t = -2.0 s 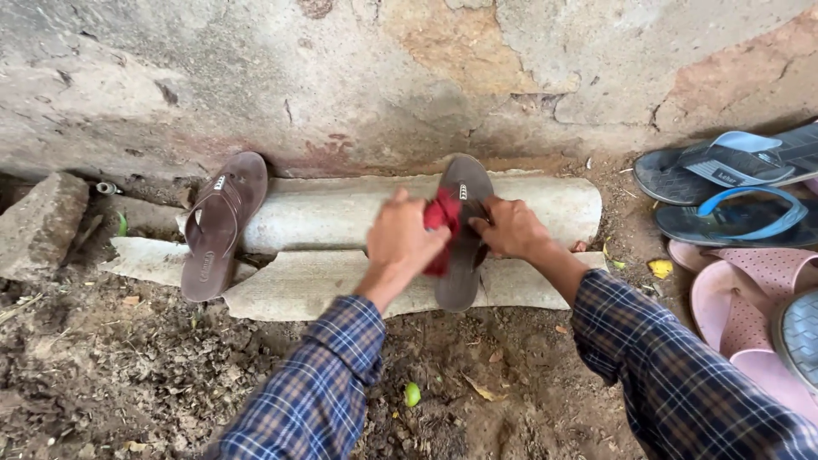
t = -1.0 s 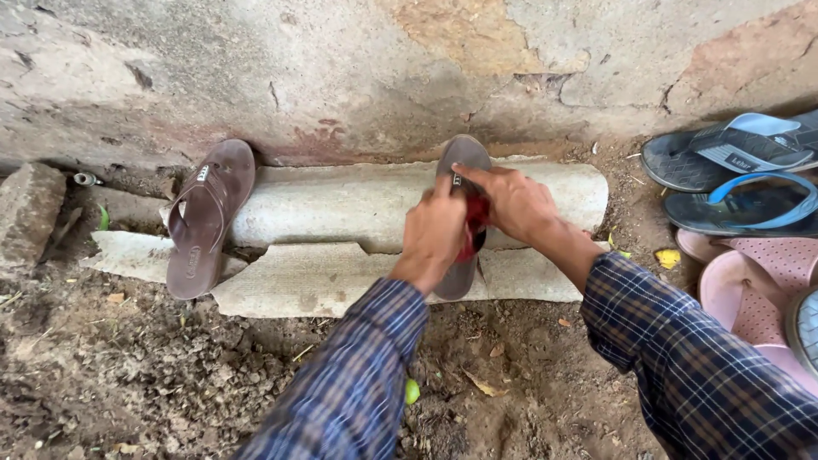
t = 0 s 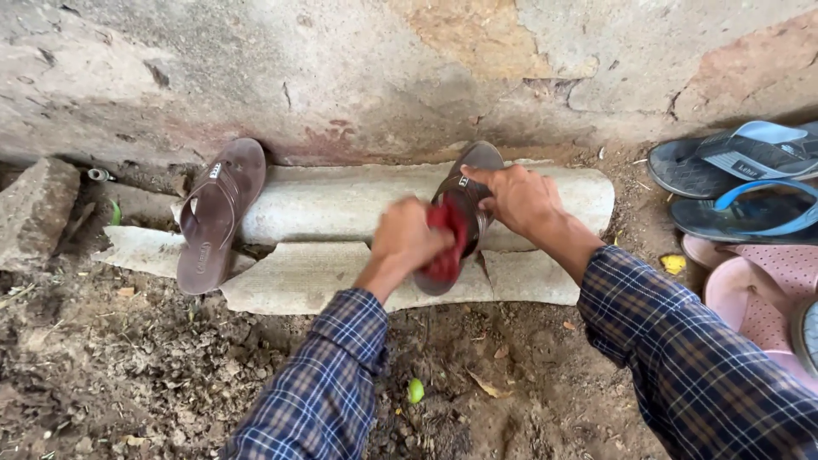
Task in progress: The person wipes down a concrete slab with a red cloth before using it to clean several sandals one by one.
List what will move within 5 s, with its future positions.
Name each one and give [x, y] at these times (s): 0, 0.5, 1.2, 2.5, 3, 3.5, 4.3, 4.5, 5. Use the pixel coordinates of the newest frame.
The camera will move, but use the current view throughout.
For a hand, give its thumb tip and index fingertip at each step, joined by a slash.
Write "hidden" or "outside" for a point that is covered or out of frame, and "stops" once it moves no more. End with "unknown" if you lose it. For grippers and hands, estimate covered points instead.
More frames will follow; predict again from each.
red cloth: [445, 238] [436, 207] [452, 188] [472, 207] [497, 216] [461, 237] [435, 280] [468, 240] [414, 164]
left hand: [448, 240]/[440, 226] [439, 205]/[429, 198] [448, 189]/[439, 186] [456, 204]/[469, 198] [474, 220]/[476, 211] [443, 234]/[452, 228] [426, 267]/[424, 263] [453, 238]/[457, 235] [398, 176]/[403, 160]
right hand: [481, 205]/[466, 167] [478, 219]/[475, 158] [480, 224]/[482, 159] [489, 184]/[479, 162] [515, 134]/[485, 171] [486, 155]/[485, 173] [473, 192]/[487, 188] [476, 193]/[486, 187] [471, 202]/[466, 185]

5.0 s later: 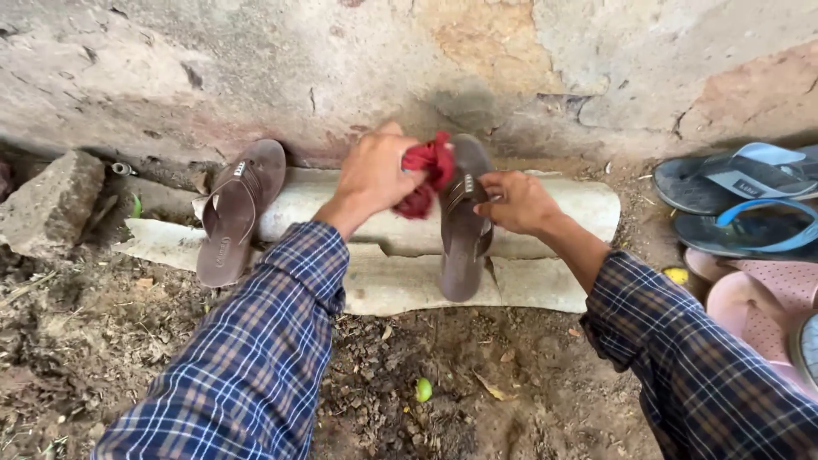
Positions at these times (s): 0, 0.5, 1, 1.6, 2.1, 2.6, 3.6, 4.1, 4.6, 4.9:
red cloth: [427, 174] [423, 186] [419, 175] [424, 186] [415, 189] [407, 209] [420, 166] [411, 132] [458, 139] [454, 142]
brown flip-flop: [465, 220] [455, 220] [457, 215] [478, 208] [443, 229] [444, 234] [457, 198] [457, 184] [455, 186] [462, 177]
left hand: [412, 185]/[417, 170] [412, 194]/[417, 176] [406, 183]/[416, 174] [409, 183]/[416, 171] [411, 187]/[423, 175] [405, 197]/[421, 192] [394, 167]/[422, 144] [398, 138]/[406, 104] [445, 146]/[455, 114] [442, 148]/[453, 117]
right hand: [480, 212]/[475, 196] [470, 210]/[461, 183] [477, 199]/[470, 173] [472, 199]/[451, 178] [438, 221]/[418, 220] [464, 238]/[436, 223] [479, 192]/[448, 176] [484, 169]/[480, 145] [487, 163]/[479, 135] [502, 159]/[494, 133]

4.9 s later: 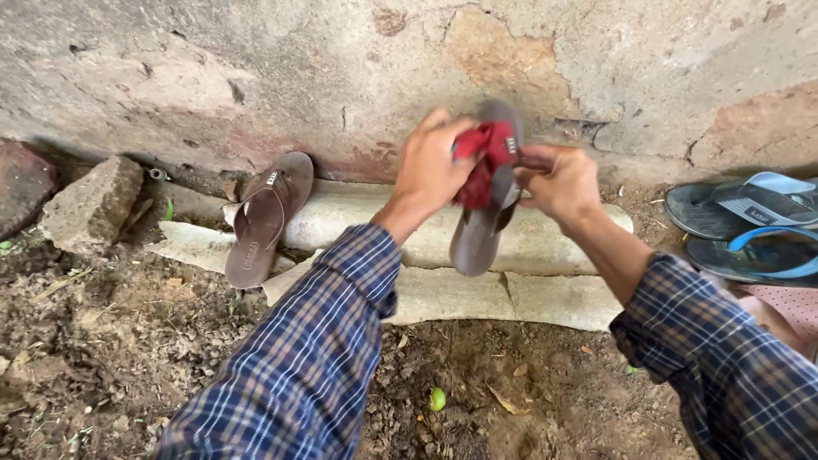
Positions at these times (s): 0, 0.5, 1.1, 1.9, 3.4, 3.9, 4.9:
red cloth: [481, 158] [484, 160] [466, 250] [257, 221] [284, 253] [295, 255] [272, 260]
brown flip-flop: [486, 192] [478, 191] [519, 157] [376, 219] [289, 225] [288, 226] [279, 234]
left hand: [469, 163]/[482, 134] [474, 173]/[482, 144] [456, 242]/[475, 224] [254, 200]/[255, 186] [282, 214]/[261, 217] [287, 210]/[270, 218] [277, 224]/[259, 218]
right hand: [527, 177]/[520, 152] [527, 184]/[513, 150] [531, 149]/[532, 131] [405, 186]/[407, 171] [322, 205]/[327, 181] [316, 201]/[323, 182] [312, 226]/[332, 213]

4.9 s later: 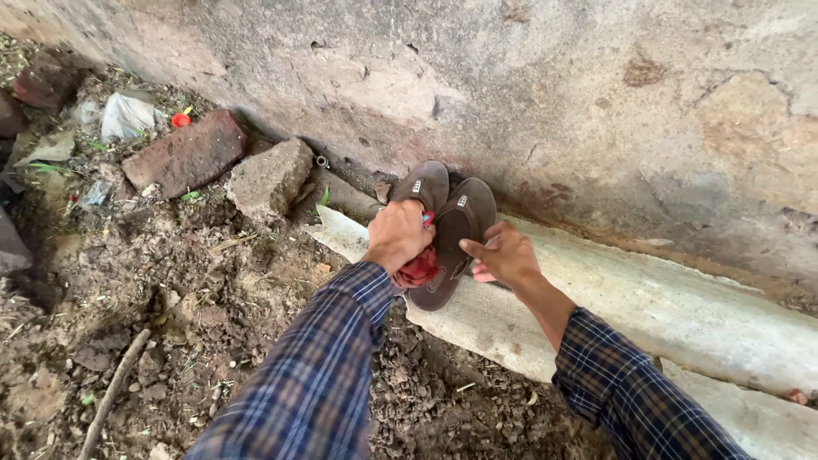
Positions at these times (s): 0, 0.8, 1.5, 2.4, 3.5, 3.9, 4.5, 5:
red cloth: [417, 266] [470, 243] [481, 269] [450, 267] [511, 243] [650, 278] outside outside
brown flip-flop: [414, 208] [414, 208] [408, 227] [382, 224] [384, 210] stops
left hand: [433, 232]/[415, 221] [473, 203]/[457, 198] [396, 224]/[380, 212] [363, 210]/[357, 205] [519, 268]/[513, 200] [655, 306]/[663, 244] outside outside
right hand: [466, 244]/[483, 234] [451, 244]/[462, 188] [452, 245]/[475, 245] [436, 235]/[446, 230] [520, 189]/[513, 199] [655, 254]/[647, 249] outside outside

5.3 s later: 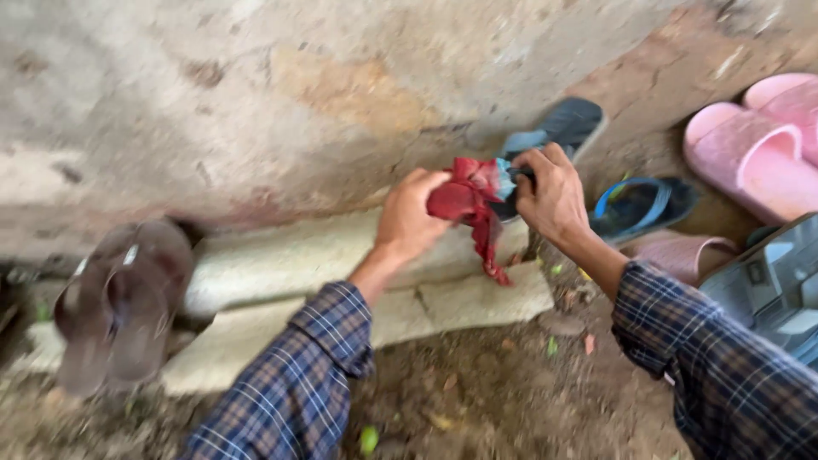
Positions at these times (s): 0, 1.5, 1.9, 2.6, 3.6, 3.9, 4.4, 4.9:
red cloth: [470, 202] [396, 265] [397, 271] [405, 282] [395, 263] [404, 280] [387, 289] [393, 288]
dark flip-flop with wide grey-blue strap: [547, 151] [429, 291] [432, 295] stops
left hand: [461, 212]/[451, 176] [388, 287]/[390, 257] [389, 286]/[387, 262] [395, 297]/[395, 274] [382, 284]/[387, 255] [394, 293]/[397, 268] [394, 298]/[381, 269] [394, 296]/[387, 287]
right hand: [523, 178]/[518, 167] [430, 269]/[423, 244] [432, 274]/[429, 250] stops

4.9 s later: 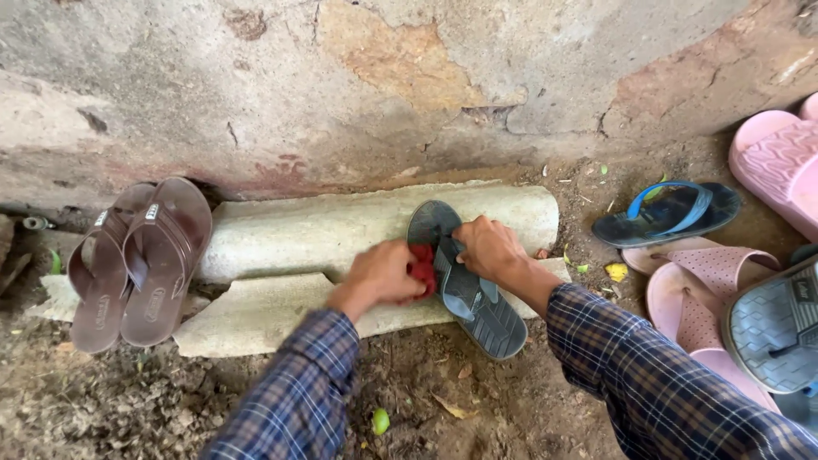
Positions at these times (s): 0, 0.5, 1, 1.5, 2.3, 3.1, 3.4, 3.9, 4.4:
red cloth: [421, 270] [440, 206] [461, 217] [459, 230] [452, 235] [435, 196] [450, 229] [430, 200] [382, 197]
dark flip-flop with wide grey-blue strap: [467, 280] [471, 291] [469, 288] [471, 288] [444, 276] [432, 275] [430, 276] [432, 278] [436, 286]
left hand: [421, 278]/[413, 268] [445, 178]/[416, 169] [433, 235]/[438, 225] [430, 227]/[439, 215] [431, 256]/[430, 252] [409, 246]/[408, 256] [410, 252]/[404, 264] [417, 255]/[403, 258] [421, 256]/[404, 256]
right hand: [460, 260]/[458, 237] [441, 225]/[440, 151] [474, 226]/[471, 209] [482, 256]/[443, 198] [468, 246]/[451, 219] [450, 217]/[438, 184] [458, 232]/[443, 214] [456, 214]/[428, 199] [401, 210]/[391, 175]

